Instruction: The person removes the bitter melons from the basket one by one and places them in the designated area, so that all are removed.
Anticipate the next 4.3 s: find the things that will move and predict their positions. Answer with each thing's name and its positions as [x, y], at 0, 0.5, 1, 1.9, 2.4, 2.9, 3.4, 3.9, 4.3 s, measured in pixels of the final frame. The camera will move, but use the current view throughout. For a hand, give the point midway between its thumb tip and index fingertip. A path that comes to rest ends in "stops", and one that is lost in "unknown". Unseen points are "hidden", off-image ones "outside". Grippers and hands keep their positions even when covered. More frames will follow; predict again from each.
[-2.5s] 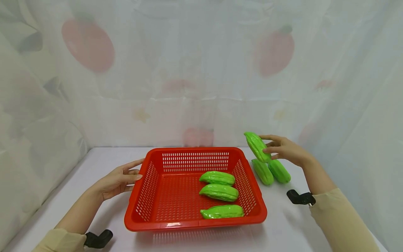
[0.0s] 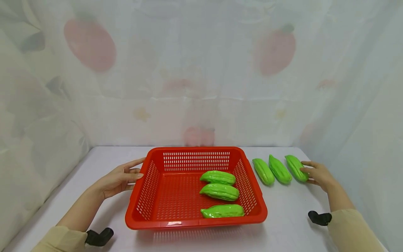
right hand: [299, 165] [299, 166] [300, 166] [302, 167] [306, 161] [298, 150] [276, 138] [255, 131] [241, 125]

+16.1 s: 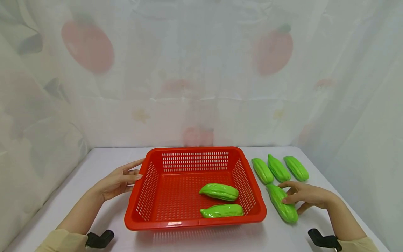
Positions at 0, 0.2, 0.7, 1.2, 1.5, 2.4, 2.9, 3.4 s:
right hand: [278, 196] [279, 195] [279, 192] [273, 181] [267, 171] [236, 156] [221, 155] [210, 155]

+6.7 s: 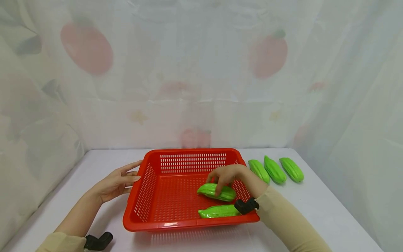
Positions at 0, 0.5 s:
right hand: [206, 192] [202, 185]

